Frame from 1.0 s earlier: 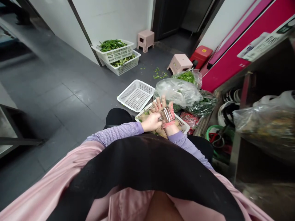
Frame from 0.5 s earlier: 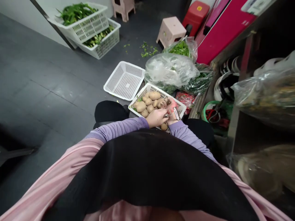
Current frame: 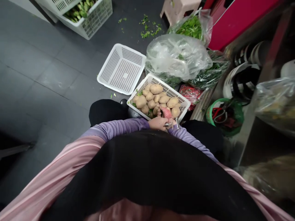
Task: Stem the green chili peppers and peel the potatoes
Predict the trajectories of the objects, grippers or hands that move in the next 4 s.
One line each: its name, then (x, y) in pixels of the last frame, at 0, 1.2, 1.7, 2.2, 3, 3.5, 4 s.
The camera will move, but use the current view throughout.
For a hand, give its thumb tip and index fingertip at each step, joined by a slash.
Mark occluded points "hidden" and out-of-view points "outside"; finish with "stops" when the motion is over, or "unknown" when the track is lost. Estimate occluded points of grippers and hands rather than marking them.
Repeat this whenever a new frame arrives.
metal vegetable peeler: (171, 124) hidden (154, 101) (173, 108) (173, 100) (175, 99) (175, 96)
large potato: (173, 103) hidden (175, 117) (177, 116) (179, 112) (179, 109) (181, 110)

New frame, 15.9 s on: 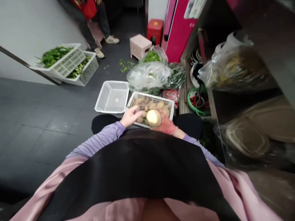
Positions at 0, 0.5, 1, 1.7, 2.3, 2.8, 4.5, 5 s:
metal vegetable peeler: (141, 108) (156, 117) (151, 105) (159, 107) (155, 98) (153, 98) (165, 105) (162, 100)
large potato: (154, 118) (154, 119) (154, 119) (161, 112) (161, 112) (164, 106) (171, 96) (167, 97)
left hand: (144, 113)/(140, 113) (155, 112)/(155, 115) (149, 105)/(152, 105) (160, 102)/(159, 104) (151, 98)/(153, 98) (151, 103)/(153, 101) (162, 107)/(163, 103) unknown

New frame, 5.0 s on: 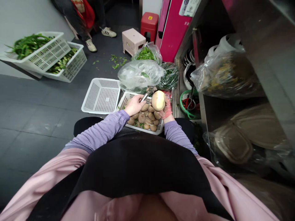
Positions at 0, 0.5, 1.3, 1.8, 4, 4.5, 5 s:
metal vegetable peeler: (153, 104) (150, 99) (151, 113) (155, 108) (150, 102) (154, 103) (152, 96)
large potato: (159, 101) (155, 102) (164, 96) (164, 98) (157, 99) (160, 97) (159, 97)
right hand: (165, 95)/(159, 94) (159, 96)/(156, 96) (170, 92)/(165, 91) (172, 95)/(165, 94) (164, 93)/(156, 95) (164, 92)/(158, 93) (165, 91)/(159, 91)

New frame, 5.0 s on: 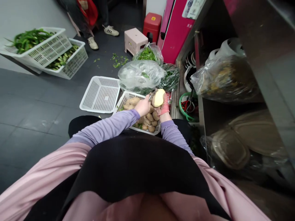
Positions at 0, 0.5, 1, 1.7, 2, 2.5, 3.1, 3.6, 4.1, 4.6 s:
metal vegetable peeler: (151, 96) (157, 100) (153, 110) (152, 108) (153, 97) (156, 104) (150, 101) (151, 106) (150, 100) (149, 95)
large potato: (158, 98) (165, 96) (164, 96) (163, 97) (161, 97) (164, 97) (160, 96) (163, 98) (163, 97) (155, 100)
left hand: (149, 103)/(150, 96) (152, 107)/(154, 102) (149, 114)/(149, 107) (149, 112)/(150, 105) (151, 102)/(151, 97) (149, 106)/(154, 106) (147, 108)/(148, 101) (149, 111)/(149, 104) (146, 106)/(148, 102) (146, 105)/(148, 95)
right hand: (165, 93)/(158, 92) (172, 93)/(163, 91) unknown

